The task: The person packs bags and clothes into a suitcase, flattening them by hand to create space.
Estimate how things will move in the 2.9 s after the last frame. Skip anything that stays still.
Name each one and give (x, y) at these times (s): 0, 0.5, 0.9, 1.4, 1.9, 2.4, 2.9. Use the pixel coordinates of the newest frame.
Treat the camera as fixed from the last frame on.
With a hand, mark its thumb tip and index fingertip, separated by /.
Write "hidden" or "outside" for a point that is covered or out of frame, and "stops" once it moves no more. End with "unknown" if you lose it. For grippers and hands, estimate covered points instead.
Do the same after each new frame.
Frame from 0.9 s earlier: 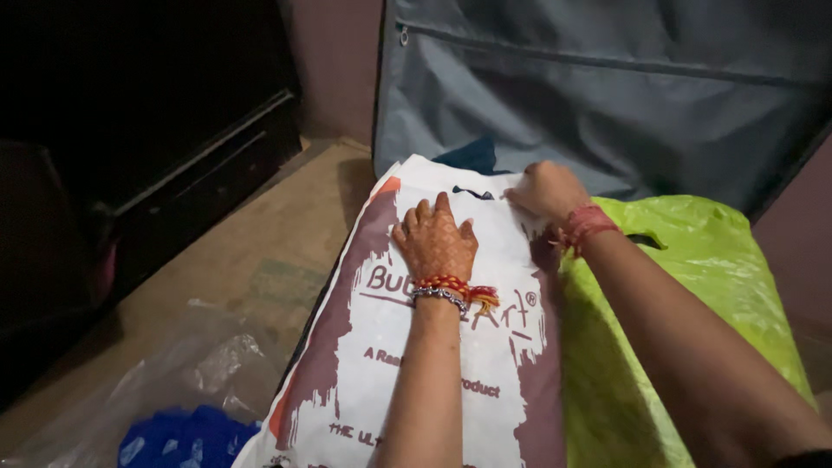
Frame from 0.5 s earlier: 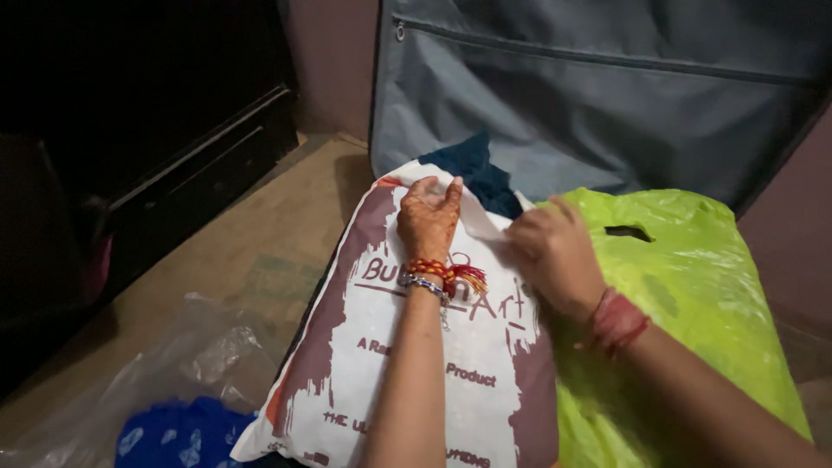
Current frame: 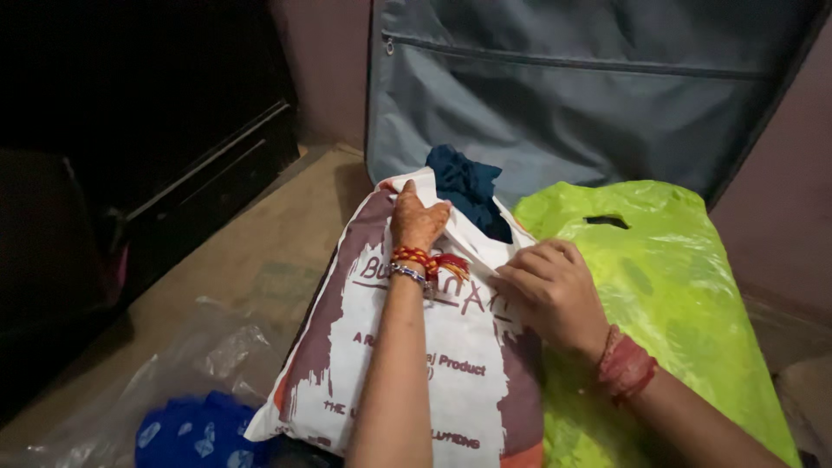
white and maroon printed shopping bag: (410, 335) (427, 358) (435, 370) (435, 381) (439, 373) (459, 385) (456, 368)
dark teal garment: (465, 189) (465, 189) (465, 189) (465, 189) (465, 189) (544, 207) (581, 173)
left hand: (445, 200)/(414, 182) (411, 153)/(413, 177) (497, 284)/(467, 257) (425, 192)/(422, 196) (434, 179)/(420, 183) (465, 167)/(442, 178) (451, 162)/(433, 168)
right hand: (501, 289)/(496, 275) (551, 374)/(546, 355) (554, 410)/(555, 392) (527, 438)/(535, 432) (579, 206)/(578, 198) (597, 129)/(556, 162) (669, 73)/(658, 47)

